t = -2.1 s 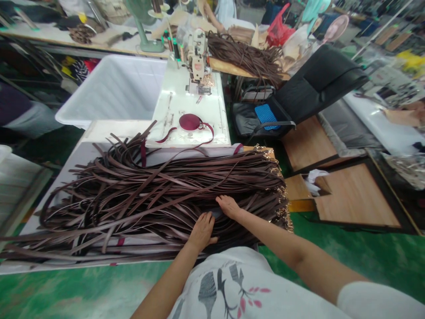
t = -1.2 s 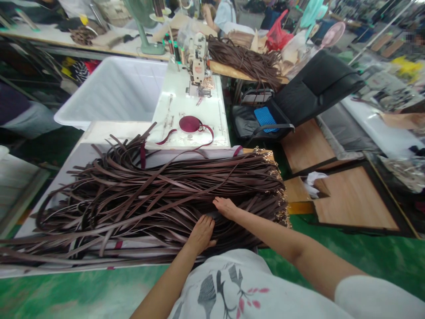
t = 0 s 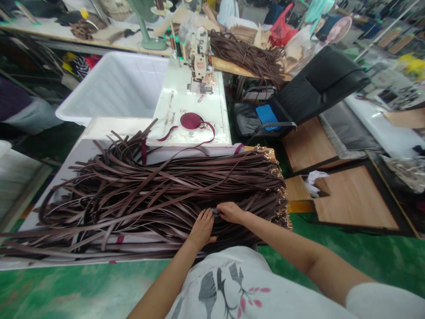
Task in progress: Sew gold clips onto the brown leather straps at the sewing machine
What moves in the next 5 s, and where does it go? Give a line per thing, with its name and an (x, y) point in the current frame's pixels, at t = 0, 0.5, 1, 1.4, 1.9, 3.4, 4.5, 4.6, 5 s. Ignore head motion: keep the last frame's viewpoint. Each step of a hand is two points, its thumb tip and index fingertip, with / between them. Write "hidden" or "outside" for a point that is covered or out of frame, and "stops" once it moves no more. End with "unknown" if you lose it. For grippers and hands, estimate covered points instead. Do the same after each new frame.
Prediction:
left hand: (219, 238)/(216, 218) (221, 234)/(217, 216) stops
right hand: (219, 214)/(219, 211) (216, 208)/(215, 203) (217, 206)/(217, 203) (217, 203)/(217, 200) (217, 205)/(218, 202) (215, 202)/(216, 201) (215, 201)/(215, 199) (214, 201)/(215, 199) (214, 200)/(216, 196)

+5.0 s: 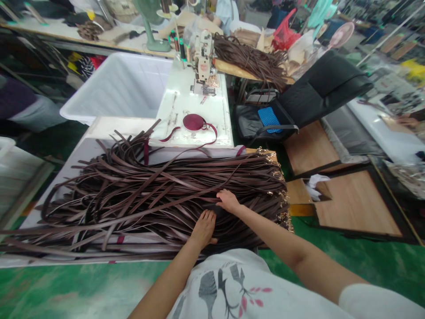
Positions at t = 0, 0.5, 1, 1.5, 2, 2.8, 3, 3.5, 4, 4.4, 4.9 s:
left hand: (222, 234)/(218, 216) (219, 242)/(218, 216) (223, 233)/(220, 216) (217, 241)/(218, 215) (222, 235)/(219, 216) (220, 221)/(218, 214) stops
right hand: (216, 201)/(217, 197) (218, 216)/(220, 216) (218, 203)/(218, 201) (217, 208)/(217, 203) (220, 205)/(219, 201) (220, 204)/(221, 202) (221, 209)/(222, 208) (219, 203)/(217, 199) (218, 205)/(218, 200) (218, 201)/(219, 198) (218, 196)/(219, 195)

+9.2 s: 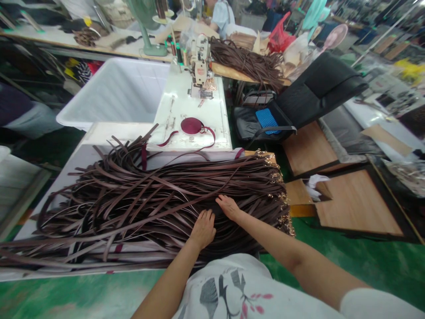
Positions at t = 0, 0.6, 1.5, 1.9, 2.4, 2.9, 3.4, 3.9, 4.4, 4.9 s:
right hand: (218, 205)/(217, 201) (218, 203)/(218, 199) (222, 212)/(220, 212) (218, 203)/(217, 198) (218, 205)/(217, 200) (220, 213)/(220, 209) (216, 201)/(214, 198) (216, 212)/(215, 208) (217, 199)/(217, 196) (219, 204)/(219, 201)

